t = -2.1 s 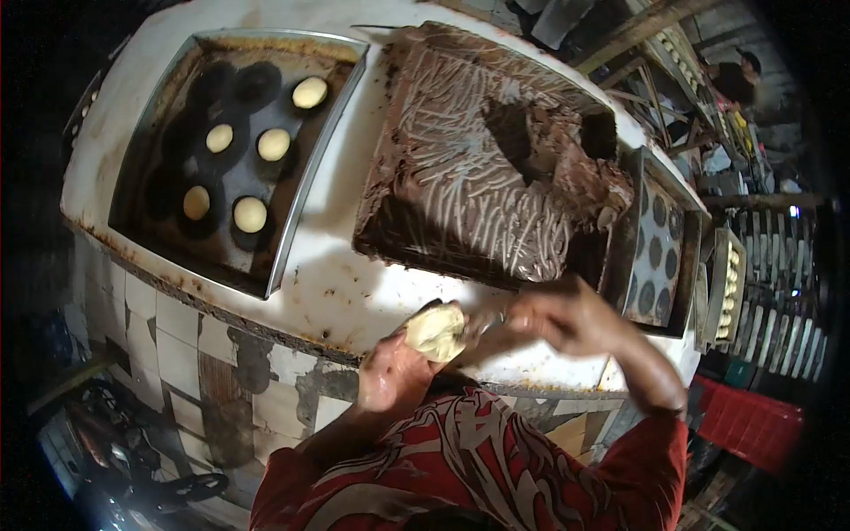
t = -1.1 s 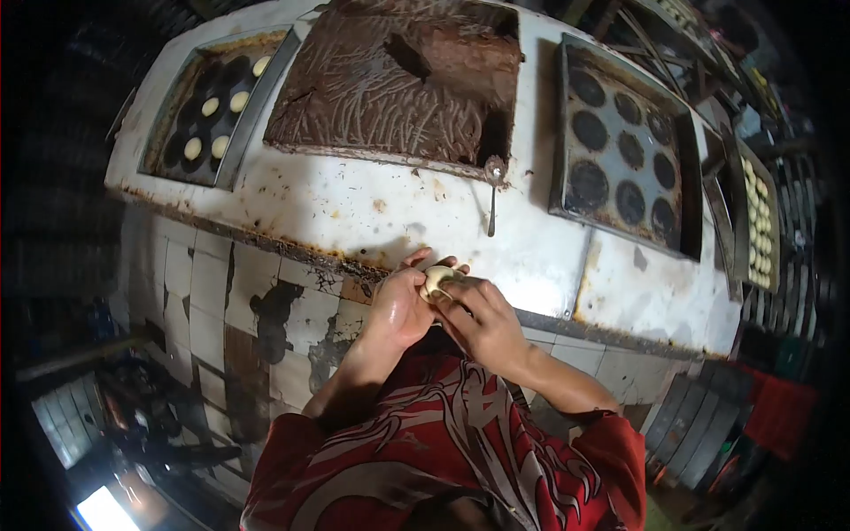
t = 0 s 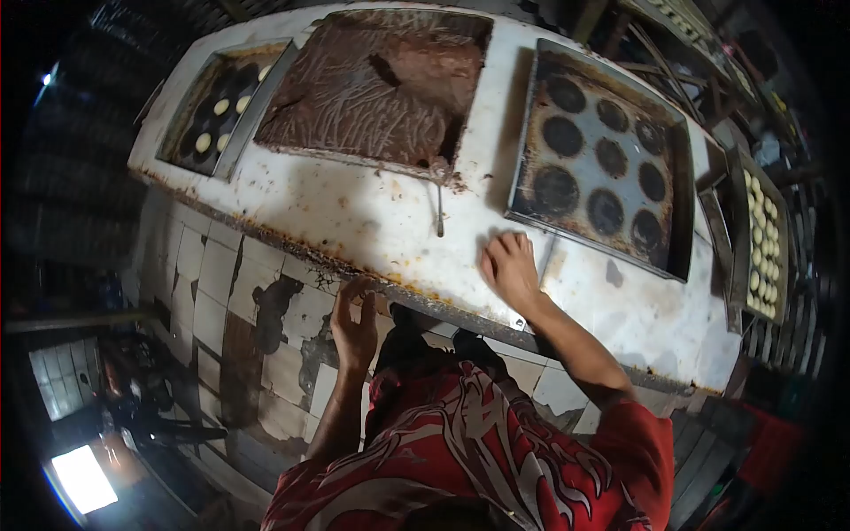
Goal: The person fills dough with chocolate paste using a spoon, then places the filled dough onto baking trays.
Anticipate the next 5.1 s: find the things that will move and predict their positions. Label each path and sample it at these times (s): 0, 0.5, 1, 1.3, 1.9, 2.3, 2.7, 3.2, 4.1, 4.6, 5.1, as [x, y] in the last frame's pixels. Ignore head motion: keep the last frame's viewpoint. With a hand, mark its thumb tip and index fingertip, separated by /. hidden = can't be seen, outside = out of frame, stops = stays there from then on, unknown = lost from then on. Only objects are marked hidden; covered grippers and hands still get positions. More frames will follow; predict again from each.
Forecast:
metal spoon: [440, 196] [440, 196] [440, 196] [440, 196] [440, 196] [440, 196] [440, 196] [440, 196] [442, 187] [416, 155] [385, 119]
pale dough ball: [358, 137] [262, 69] [213, 40] [243, 71] stops
pale dough ball: hidden hidden hidden hidden hidden hidden hidden [794, 309] [333, 212] [309, 192] [324, 198]
left hand: [372, 296]/[364, 280] [269, 229]/[268, 213] [201, 241]/[207, 237] [186, 211]/[197, 207] [530, 208]/[535, 206] [609, 259]/[601, 244] [568, 266]/[560, 254] [608, 291]/[603, 278] [336, 216]/[342, 199] [303, 190]/[321, 189] [306, 194]/[332, 191]
right hand: [486, 256]/[490, 251] [416, 308]/[426, 301] [194, 40]/[212, 36] [208, 107]/[225, 100] [772, 281]/[772, 285] [754, 274]/[756, 278] [753, 284]/[762, 276] [794, 315]/[795, 306] [423, 205]/[433, 204] [457, 119]/[460, 119] [388, 117]/[396, 114]

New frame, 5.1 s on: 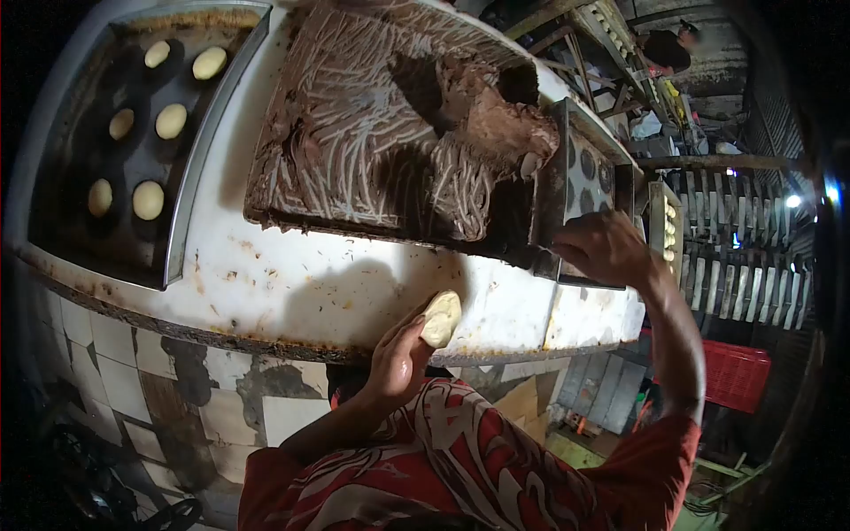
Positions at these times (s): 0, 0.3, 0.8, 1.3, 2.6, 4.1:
metal spoon: [547, 248] [510, 287] [524, 256] [516, 269] stops
pale dough ball: [441, 319] [465, 283] [426, 324] [479, 370] hidden [83, 126]
left hand: [413, 318]/[433, 302] [446, 296]/[490, 282] [479, 390]/[474, 349] [512, 388]/[494, 346] [565, 368]/[552, 354] [180, 431]/[181, 416]
right hand: [560, 254]/[560, 246] [541, 296]/[537, 289] [528, 283]/[538, 263] [529, 385]/[520, 380] [591, 316]/[592, 316] [71, 148]/[82, 125]

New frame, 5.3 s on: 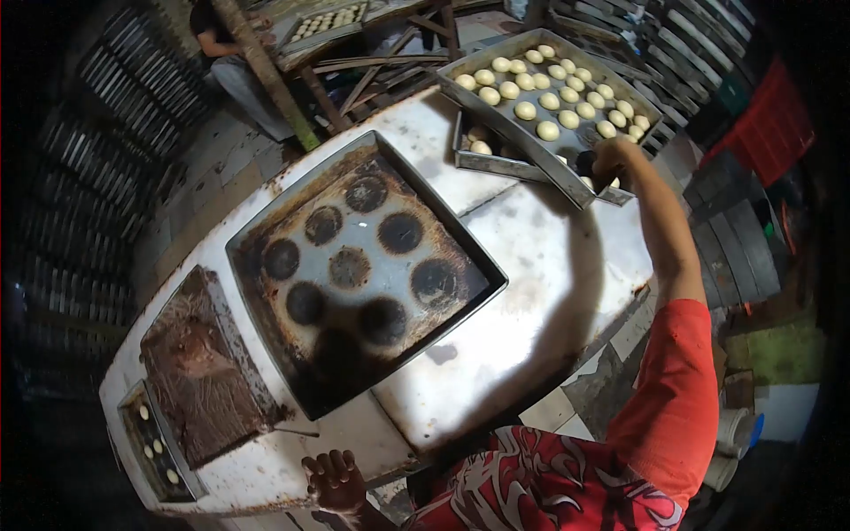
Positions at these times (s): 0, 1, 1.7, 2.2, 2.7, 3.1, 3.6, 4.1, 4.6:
metal spoon: [292, 430] [292, 430] [292, 430] [270, 452] [282, 420] [292, 424] stops
pale dough ball: hidden [622, 186] [320, 514] [264, 459] [246, 463] [329, 479] hidden hidden hidden
left hand: [312, 480]/[320, 474] [354, 512]/[368, 489] outside/[296, 519] [238, 483]/[237, 469] [224, 487]/[218, 457] [322, 494]/[304, 449] [486, 388]/[486, 363] [382, 474]/[339, 452] [303, 507]/[266, 484]
right hand: [602, 168]/[603, 166] [631, 210]/[627, 175] [281, 452]/[281, 443] [267, 464]/[262, 464] [278, 445]/[272, 438] [301, 499]/[308, 490] [517, 394]/[513, 387] [482, 334]/[484, 331] [461, 424]/[465, 414]

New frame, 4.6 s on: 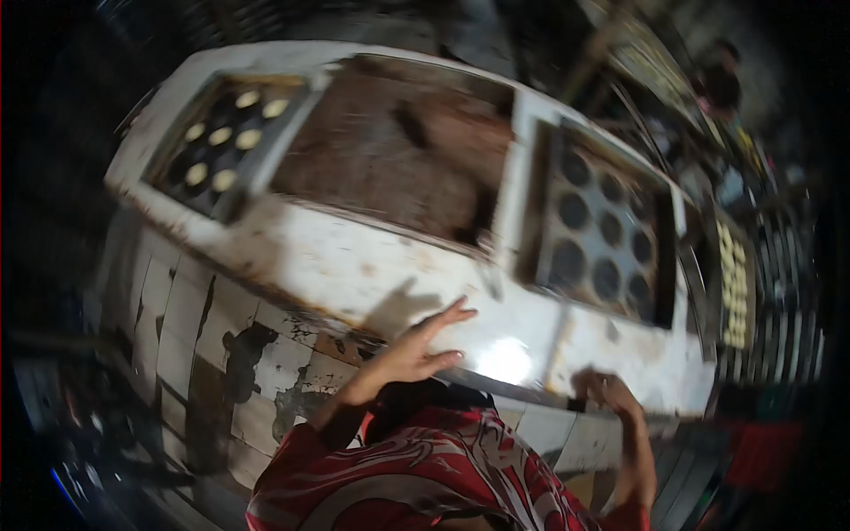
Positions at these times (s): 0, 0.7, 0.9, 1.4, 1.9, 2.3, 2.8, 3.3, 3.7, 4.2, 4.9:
metal spoon: [490, 265] [490, 265] [490, 265] [490, 265] [490, 265] [490, 265] [490, 265] [490, 265] [490, 265] [477, 258] [449, 242]
pale dough ball: hidden [128, 50] [175, 166] stops
pale dough ball: hidden hidden hidden hidden hidden hidden hidden [637, 365] [513, 374] [452, 323] [389, 277]
left hand: [459, 354]/[463, 297] [200, 336]/[205, 331] [202, 333]/[201, 331] [256, 289]/[269, 279] [534, 351]/[541, 345] [556, 362]/[563, 352] [592, 382]/[592, 373] [635, 360]/[631, 343] [517, 378]/[520, 362] [443, 339]/[460, 309] [375, 289]/[398, 266]
right hand: [586, 388]/[587, 385] [115, 68]/[117, 61] [160, 173]/[169, 154] [353, 286]/[357, 268] [736, 331]/[739, 331] [723, 331]/[724, 334] [744, 329]/[741, 324] [651, 390]/[657, 382] [524, 296]/[529, 285] [449, 226]/[449, 222] [440, 227]/[455, 246]

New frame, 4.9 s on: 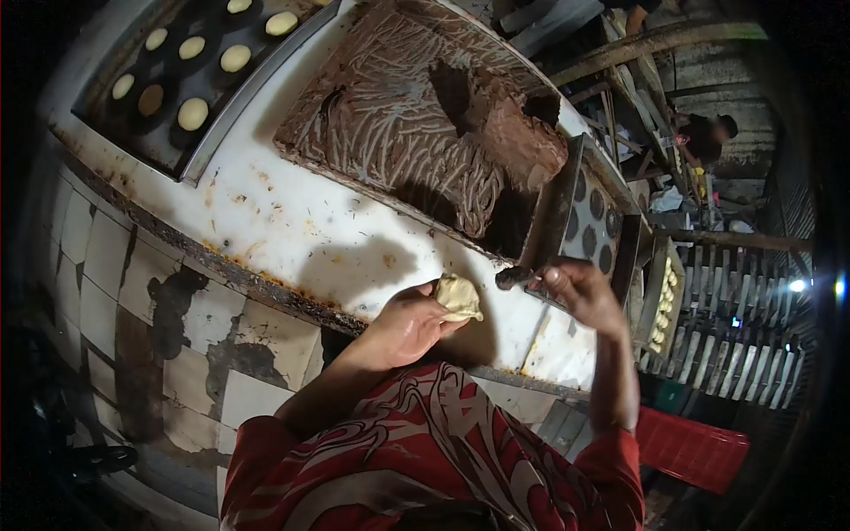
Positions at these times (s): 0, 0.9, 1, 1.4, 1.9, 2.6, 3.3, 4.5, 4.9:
metal spoon: [525, 276] [505, 278] stops
pale dough ball: [457, 299] [547, 385] [549, 382] [551, 382] [553, 353] [443, 108] outside hidden hidden
left hand: [445, 313]/[462, 285] [554, 385]/[556, 361] [552, 381]/[555, 363] [564, 391]/[560, 376] [561, 364]/[572, 351] [302, 370]/[301, 356] [33, 219]/[42, 204] unknown
right hand: [539, 274]/[536, 286] [568, 392]/[565, 385] [569, 402]/[572, 393] [561, 404]/[572, 395] [564, 355]/[564, 351] [539, 379]/[538, 370] unknown

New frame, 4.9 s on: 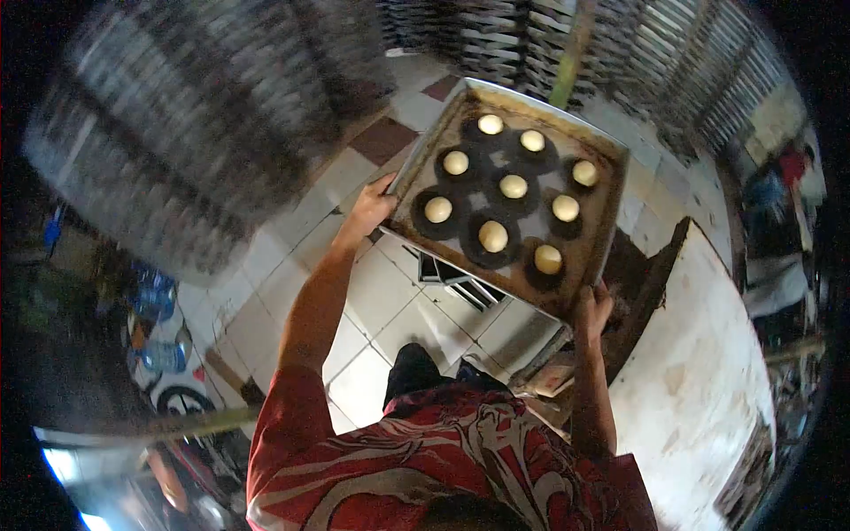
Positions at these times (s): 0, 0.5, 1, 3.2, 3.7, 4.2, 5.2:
square metal baking tray: [507, 192] [489, 196] [494, 196] hidden hidden hidden hidden
pale dough ball: [533, 139] [514, 158] [518, 170] hidden hidden hidden hidden
pale dough ball: [438, 210] [432, 192] [431, 196] hidden hidden hidden hidden
pale dough ball: [490, 125] [485, 136] [491, 154] hidden hidden hidden hidden
left hand: [397, 205]/[406, 181] [400, 168]/[406, 165] [433, 355]/[433, 348] unknown
right hand: [588, 287]/[588, 277] [539, 258]/[542, 260] [394, 498]/[390, 493] outside unknown

